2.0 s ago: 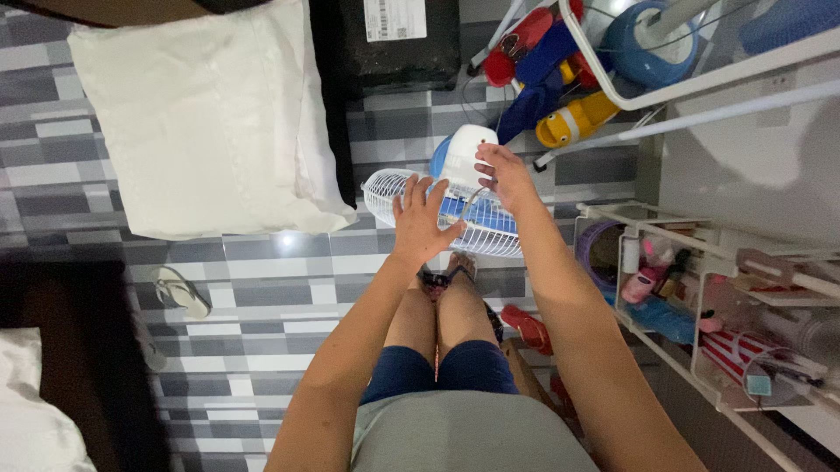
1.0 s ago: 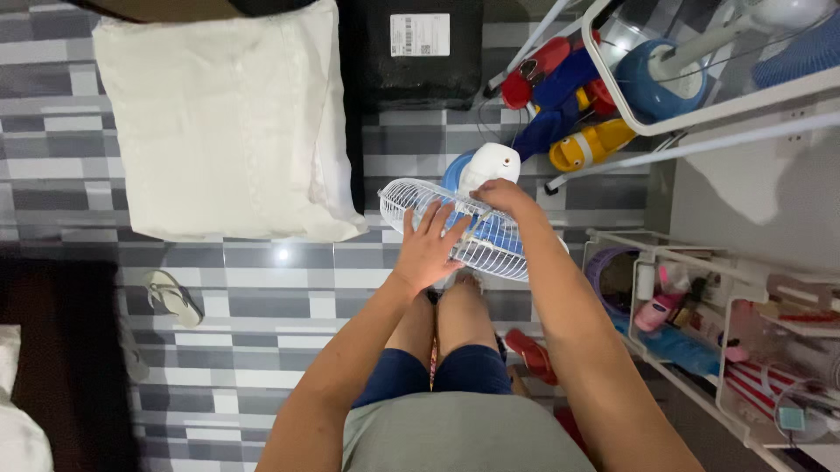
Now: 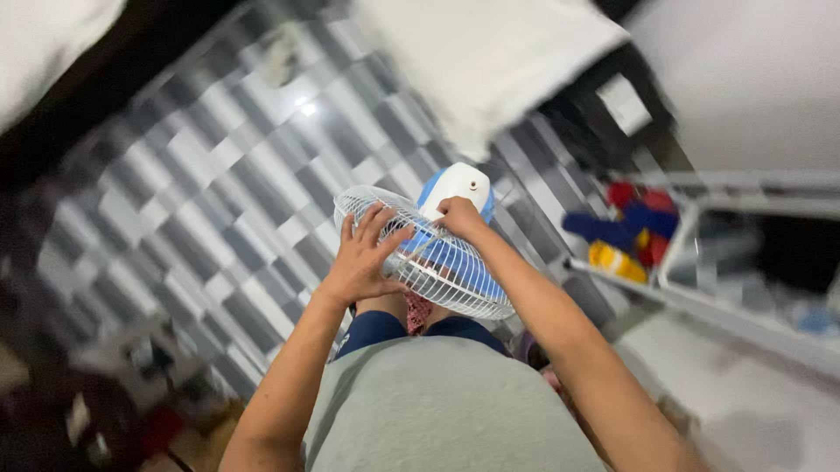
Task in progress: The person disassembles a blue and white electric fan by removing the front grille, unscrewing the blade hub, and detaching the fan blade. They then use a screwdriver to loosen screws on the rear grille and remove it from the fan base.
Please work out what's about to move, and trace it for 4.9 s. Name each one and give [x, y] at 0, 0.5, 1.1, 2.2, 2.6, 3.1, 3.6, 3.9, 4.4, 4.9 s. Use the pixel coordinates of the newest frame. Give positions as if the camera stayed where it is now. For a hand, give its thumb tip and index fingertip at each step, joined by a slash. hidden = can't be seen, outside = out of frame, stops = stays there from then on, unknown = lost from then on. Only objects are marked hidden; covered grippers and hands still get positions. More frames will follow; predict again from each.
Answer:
blue and white electric fan: [440, 236] [463, 271] [448, 298] outside outside outside outside outside outside outside
white front fan grille: [420, 269] [505, 296] [485, 300] outside outside outside outside outside outside outside
yellow blade hub cap: hidden hidden [468, 283] outside outside outside outside outside outside outside
blue fan blade: [444, 257] [493, 275] [469, 305] outside outside outside outside outside outside outside
left hand: [405, 293]/[411, 230] [526, 291]/[464, 322] [486, 276]/[479, 286] outside outside outside outside outside outside outside
right hand: [436, 226]/[441, 216] [445, 236]/[434, 233] [415, 293]/[408, 300] outside outside outside outside outside outside outside

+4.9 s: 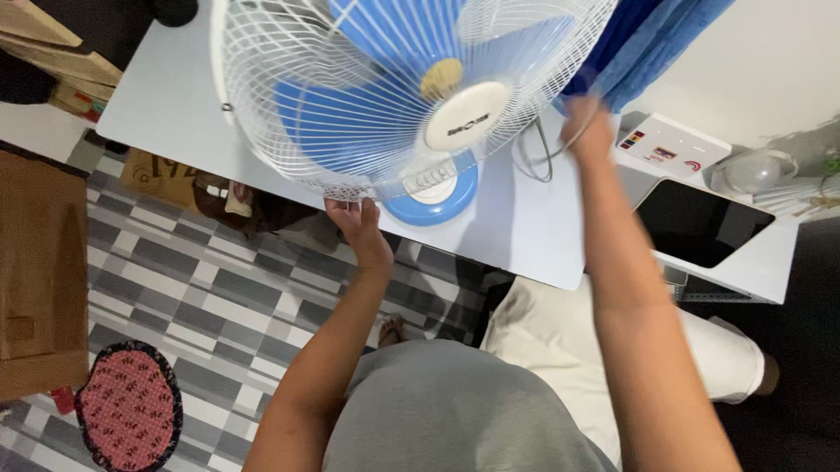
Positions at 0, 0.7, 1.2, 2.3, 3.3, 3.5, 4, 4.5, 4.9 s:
white front fan grille: [453, 98] [439, 89] [450, 106] [453, 106] [430, 114] [422, 106] [421, 107] [427, 112] [424, 114]
yellow blade hub cap: [441, 77] [417, 119] stops
blue fan blade: [420, 66] [401, 96] stops
left hand: [371, 199]/[338, 184] [246, 205]/[237, 177] [205, 128]/[229, 145] [336, 208]/[359, 201] [320, 204]/[346, 198] [319, 203]/[350, 201] [333, 215]/[337, 203] [322, 217]/[324, 202] [311, 217]/[315, 202]
right hand: [575, 117]/[571, 108] [503, 136]/[502, 125] [557, 122]/[558, 114] outside [671, 21]/[641, 21] [541, 108]/[529, 108] [500, 141]/[486, 144] [491, 149]/[478, 147] [579, 116]/[560, 94]

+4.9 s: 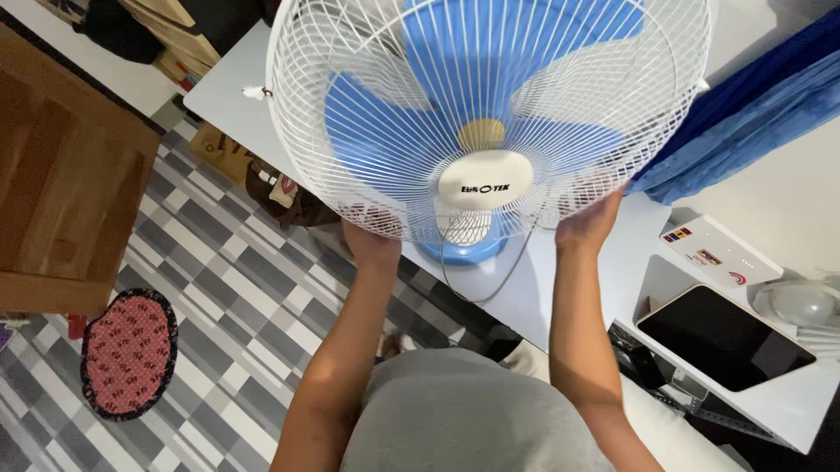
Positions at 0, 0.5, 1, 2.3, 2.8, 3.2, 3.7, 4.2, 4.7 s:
blue and white electric fan: [483, 118] [532, 115] stops
white front fan grille: [486, 136] [527, 131] [444, 153] [289, 115] [333, 88] stops
yellow blade hub cap: [480, 134] [480, 134] [480, 134] [480, 134] [480, 134] [480, 134] [480, 134] [583, 144] [588, 139]
blue fan blade: [475, 108] [475, 108] [475, 108] [475, 108] [475, 108] [475, 108] [475, 108] [570, 119] [568, 119]
left hand: [353, 203]/[361, 191] [368, 191]/[384, 178] [325, 208]/[349, 189] [248, 195]/[223, 171] [327, 174]/[306, 136] [383, 246]/[404, 227] [479, 257]/[497, 222] [541, 131]/[538, 95] [531, 127]/[521, 134]
right hand: [624, 181]/[612, 157] [680, 176]/[669, 147] [606, 193]/[593, 169] [416, 174]/[425, 154] [419, 174]/[442, 164] [442, 198]/[444, 198] [555, 224]/[556, 219] [537, 163]/[554, 163] [541, 159]/[558, 161]

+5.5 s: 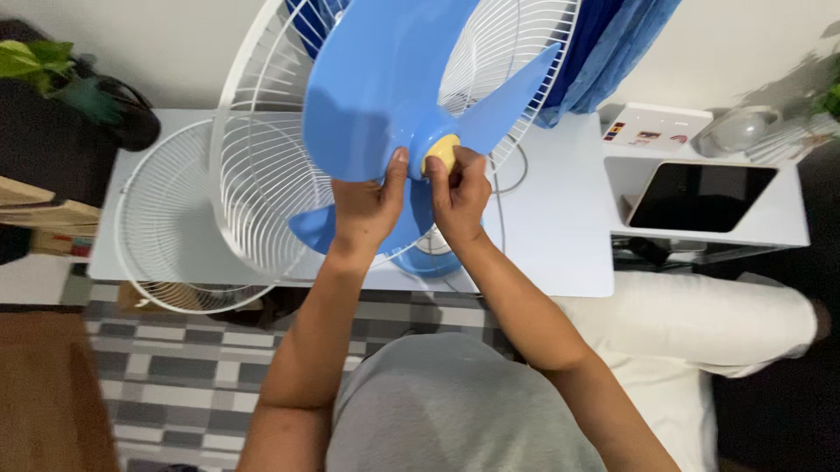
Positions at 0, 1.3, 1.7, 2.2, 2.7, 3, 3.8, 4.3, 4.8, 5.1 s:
left hand: [397, 150]/[390, 138] [400, 148]/[391, 138] [403, 147]/[400, 143] [409, 145]/[401, 137] [411, 144]/[400, 133] [409, 140]/[399, 131] [412, 144]/[400, 134] [410, 141]/[400, 132] [415, 158]/[402, 142] [416, 156]/[404, 145]
right hand: [428, 158]/[449, 151] [444, 152]/[465, 141] [457, 146]/[458, 153] [444, 170]/[459, 163] [454, 152]/[462, 153] [443, 174]/[461, 162] [453, 150]/[469, 151] [435, 171]/[450, 163] [438, 158]/[459, 154] [440, 172]/[463, 153]

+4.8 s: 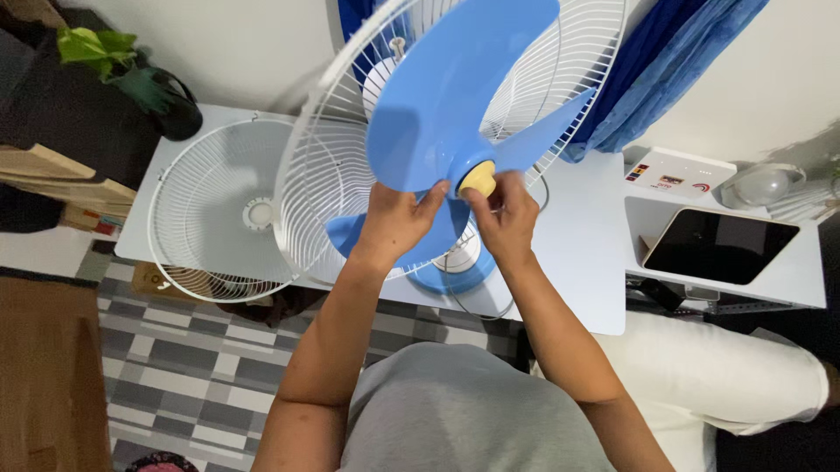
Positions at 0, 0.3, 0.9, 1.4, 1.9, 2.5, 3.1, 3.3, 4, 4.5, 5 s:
yellow blade hub cap: [478, 180] [475, 183] [477, 191] [478, 183] [477, 187] [474, 183] [474, 180] [469, 188] [473, 188] [473, 180] [474, 196]
blue fan blade: [457, 149] [456, 154] [459, 159] [457, 156] [456, 161] [453, 161] [446, 154] [443, 160] [454, 160] stops
left hand: [446, 186]/[436, 170] [447, 185]/[437, 173] [447, 187]/[438, 173] [447, 184]/[437, 176] [447, 184]/[437, 176] [445, 180]/[435, 175] [450, 222]/[456, 165] [437, 201]/[452, 157] [446, 198]/[461, 152] [450, 203]/[459, 149] [447, 196]/[454, 147]
right hand: [466, 189]/[486, 188] [467, 203]/[491, 188] [472, 186]/[493, 170] [472, 199]/[486, 193] [473, 209]/[485, 201] [467, 193]/[487, 180] [463, 205]/[474, 199] [461, 209]/[474, 184] [457, 192]/[485, 171] [479, 169]/[491, 175] [448, 201]/[481, 177]

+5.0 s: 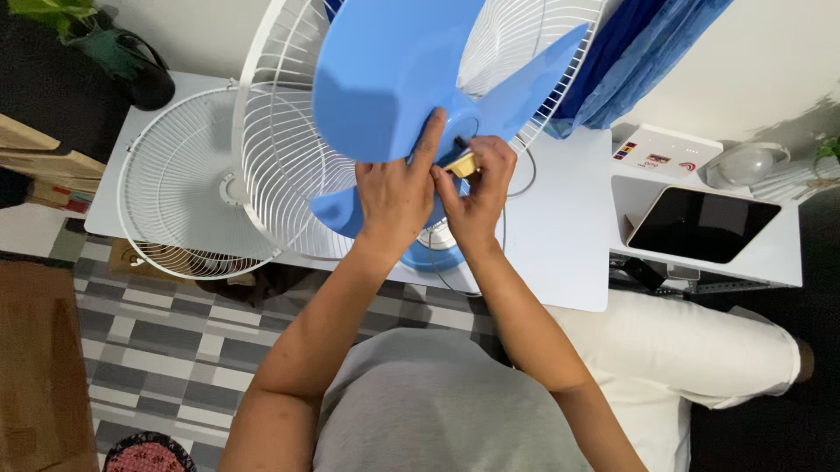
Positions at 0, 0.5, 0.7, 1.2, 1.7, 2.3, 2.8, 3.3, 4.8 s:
yellow blade hub cap: [462, 164] [423, 237] [356, 284] [277, 258] [266, 213] stops
blue fan blade: [440, 118] [419, 136] [419, 136] [419, 136] [419, 136] [419, 136] [421, 126] [446, 128] [441, 135]
left hand: [433, 164]/[440, 110] [408, 236]/[414, 207] [363, 289]/[350, 272] [265, 259]/[257, 241] [250, 247]/[251, 230] [342, 332]/[354, 306] [441, 179]/[343, 145] [468, 170]/[375, 129] [453, 176]/[396, 132]
right hand: [434, 171]/[469, 143] [439, 240]/[424, 219] [373, 262]/[357, 264] [297, 242]/[294, 242] [306, 215]/[311, 208] [399, 257]/[394, 256] [475, 164]/[486, 139] [470, 161]/[478, 101] [478, 149]/[484, 124]

